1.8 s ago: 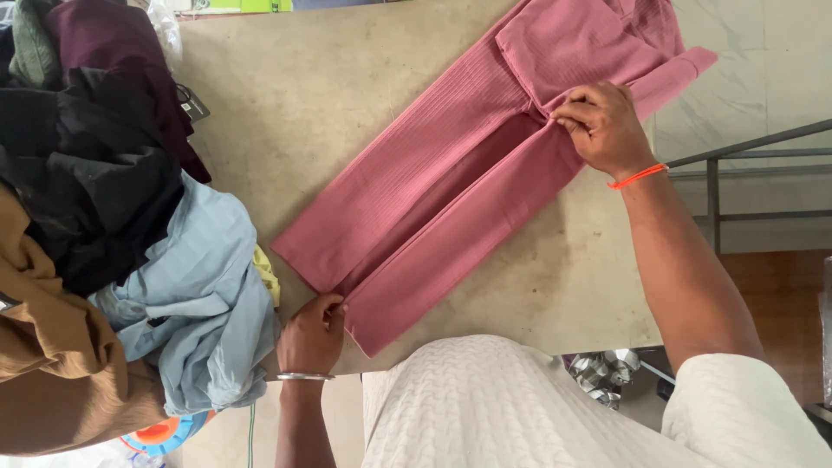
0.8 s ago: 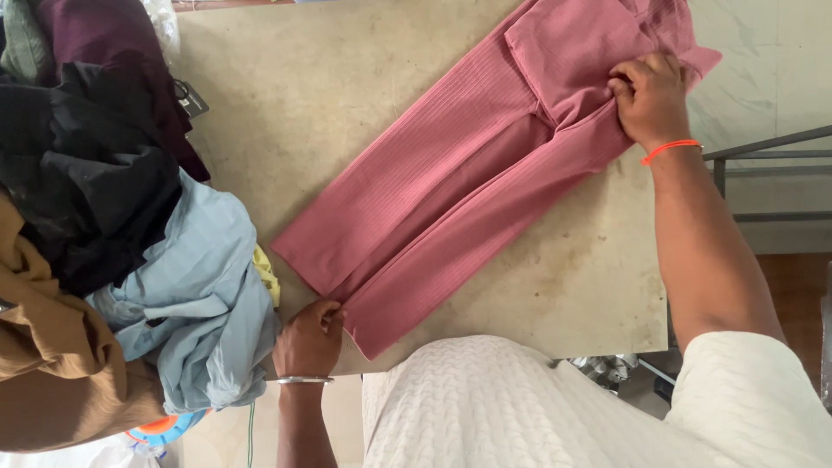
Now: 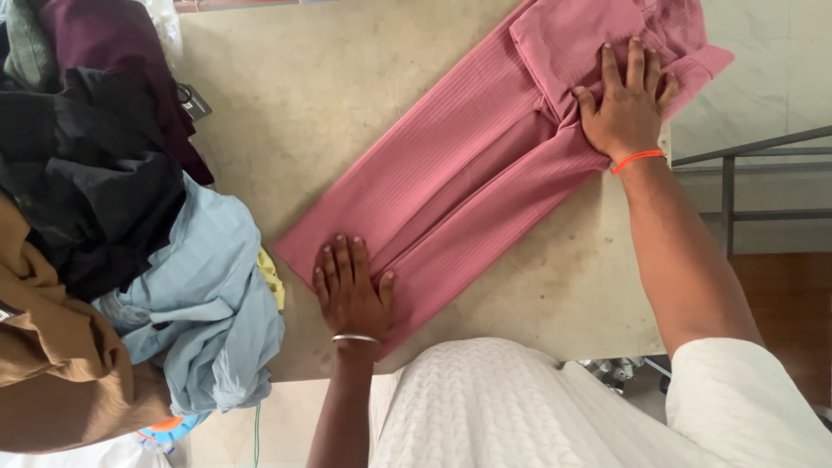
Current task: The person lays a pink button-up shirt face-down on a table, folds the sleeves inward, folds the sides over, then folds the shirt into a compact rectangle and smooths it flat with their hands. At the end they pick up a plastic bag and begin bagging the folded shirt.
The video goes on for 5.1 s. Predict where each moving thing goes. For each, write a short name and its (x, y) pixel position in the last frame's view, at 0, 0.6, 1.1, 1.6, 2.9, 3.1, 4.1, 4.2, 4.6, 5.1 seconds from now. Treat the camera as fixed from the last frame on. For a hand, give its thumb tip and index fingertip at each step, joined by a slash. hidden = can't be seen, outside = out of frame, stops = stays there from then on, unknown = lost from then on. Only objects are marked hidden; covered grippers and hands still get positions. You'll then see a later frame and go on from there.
pink button-up shirt: (498, 164) (473, 206) (479, 177) (482, 184) (477, 215) (487, 221) (505, 229) (495, 237) (490, 263) (486, 202)
left hand: (388, 269)/(352, 237) (368, 351)/(330, 321) (381, 335)/(353, 305) (335, 302)/(312, 275) (299, 326)/(312, 309) (299, 399)/(325, 364) (332, 394)/(360, 380) (332, 396)/(355, 377) (331, 432)/(360, 412) (427, 233)/(419, 220)
right hand: (579, 89)/(609, 46) (534, 147)/(558, 103) (533, 111)/(550, 53) (451, 364)/(436, 350) (500, 349)/(470, 358) (525, 359)/(494, 366) (497, 408)/(476, 385) (496, 403)/(479, 391) (542, 440)/(520, 438) (529, 274)/(524, 255)

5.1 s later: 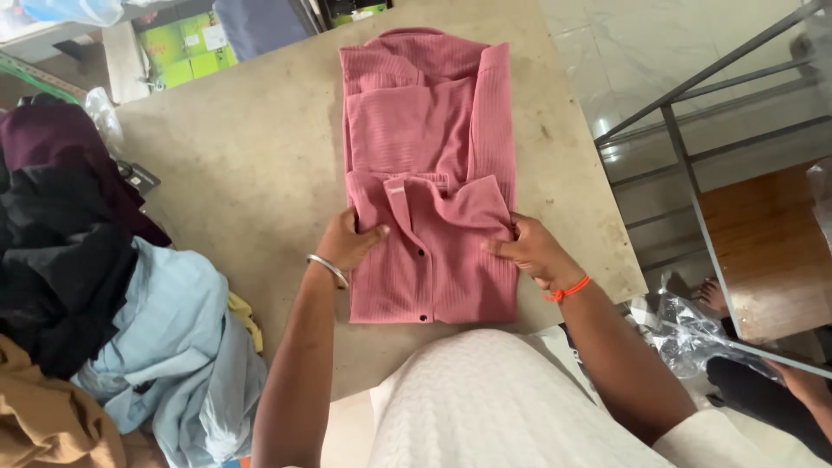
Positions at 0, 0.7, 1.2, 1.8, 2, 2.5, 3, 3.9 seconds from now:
pink button-up shirt: (430, 185) (432, 173) (434, 168) (418, 178) (419, 181) (409, 174) (407, 176) (403, 178)
left hand: (387, 228)/(378, 220) (372, 211)/(367, 195) (437, 209)/(429, 163) (436, 207)/(415, 166) (437, 206)/(410, 166) (416, 159)/(389, 119) (414, 160)/(388, 121) (422, 160)/(399, 123)
right hand: (487, 237)/(480, 223) (508, 218)/(505, 206) (461, 205)/(477, 160) (446, 207)/(451, 157) (445, 209)/(444, 159) (433, 162)/(429, 121) (431, 162)/(426, 121) (433, 178)/(427, 141)

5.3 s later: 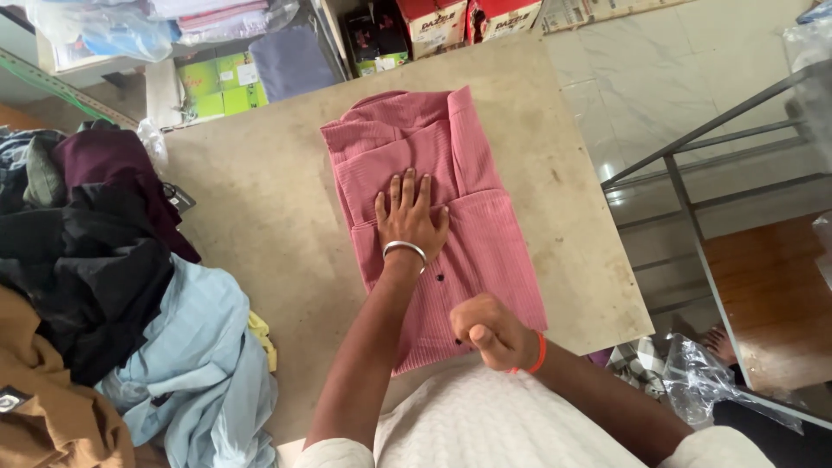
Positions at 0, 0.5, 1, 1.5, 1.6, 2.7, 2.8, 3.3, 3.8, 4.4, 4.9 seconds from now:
pink button-up shirt: (429, 224) (429, 224) (429, 224) (429, 224) (429, 224) (429, 224) (429, 224) (423, 212) (426, 217) (446, 274) (446, 268)
left hand: (444, 208)/(423, 173) (444, 208)/(423, 171) (443, 206)/(421, 170) (437, 245)/(404, 211) (430, 249)/(397, 217) (425, 202)/(392, 173) (418, 206)/(380, 173) (417, 370)/(398, 329) (395, 361)/(395, 352) (380, 418)/(376, 409) (354, 315)/(346, 309)
right hand: (472, 330)/(471, 335) (440, 299)/(458, 319) (439, 296)/(455, 317) (439, 300)/(457, 319) (438, 300)/(459, 320) (466, 192)/(478, 199) (471, 199)/(478, 192) (523, 348)/(515, 301) (549, 326)/(539, 313) (588, 376)/(588, 365) (542, 260)/(545, 254)

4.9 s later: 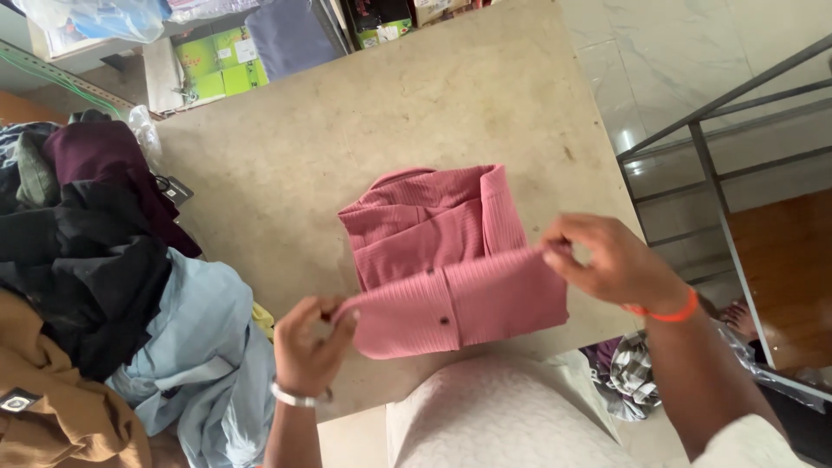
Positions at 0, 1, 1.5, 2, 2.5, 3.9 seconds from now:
pink button-up shirt: (449, 264) (440, 264) (436, 255) (439, 245) (439, 245) (428, 246)
left hand: (353, 315)/(345, 308) (347, 220)/(332, 207) (430, 215)/(403, 176) (424, 221)/(385, 189) (415, 225)/(368, 195) (323, 270)/(301, 253)
right hand: (547, 259)/(550, 252) (478, 172)/(485, 153) (437, 207)/(436, 166) (451, 223)/(448, 184) (455, 239)/(462, 193) (440, 300)/(424, 269)

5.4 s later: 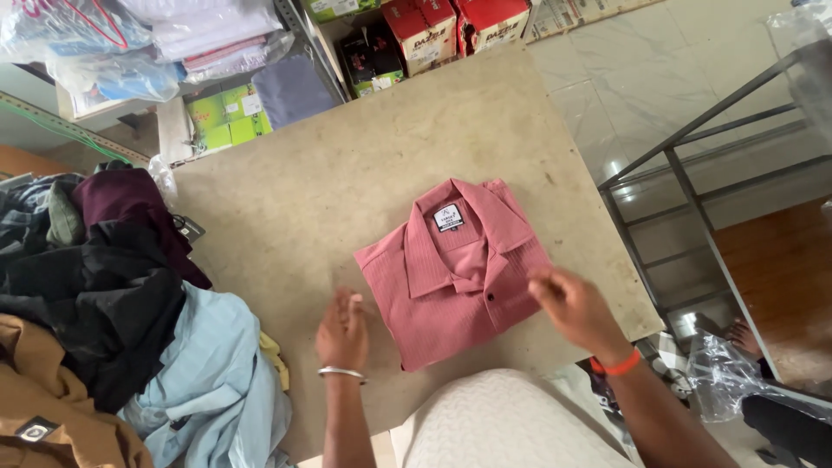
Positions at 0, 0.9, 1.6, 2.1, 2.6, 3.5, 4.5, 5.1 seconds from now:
left hand: (357, 298)/(342, 289) (378, 279)/(359, 264) (410, 285)/(400, 266) (415, 281)/(421, 270) (415, 282)/(408, 237) (354, 271)/(345, 260) (446, 282)/(407, 249) (444, 279)/(406, 245)
right hand: (529, 294)/(527, 282) (518, 246)/(526, 232) (473, 240)/(475, 234) (465, 253)/(470, 214) (476, 250)/(458, 216) (500, 208)/(501, 192) (460, 276)/(466, 233) (463, 274)/(466, 234)

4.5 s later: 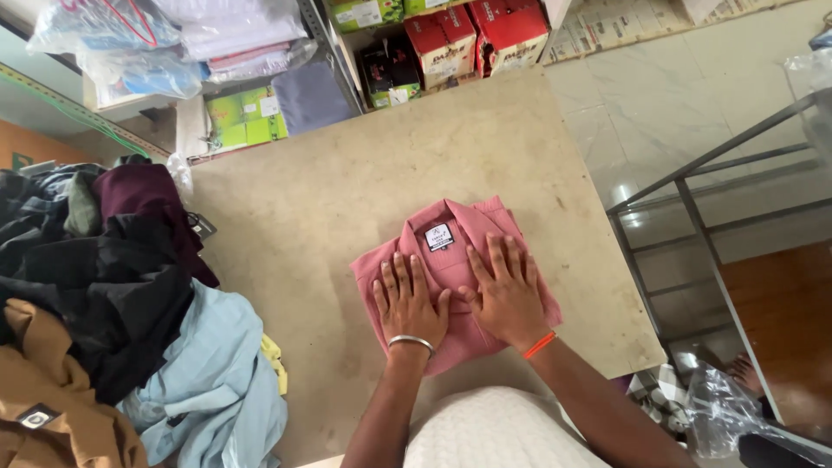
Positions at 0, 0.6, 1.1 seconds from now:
left hand: (447, 291)/(409, 256) (445, 288)/(409, 251) outside

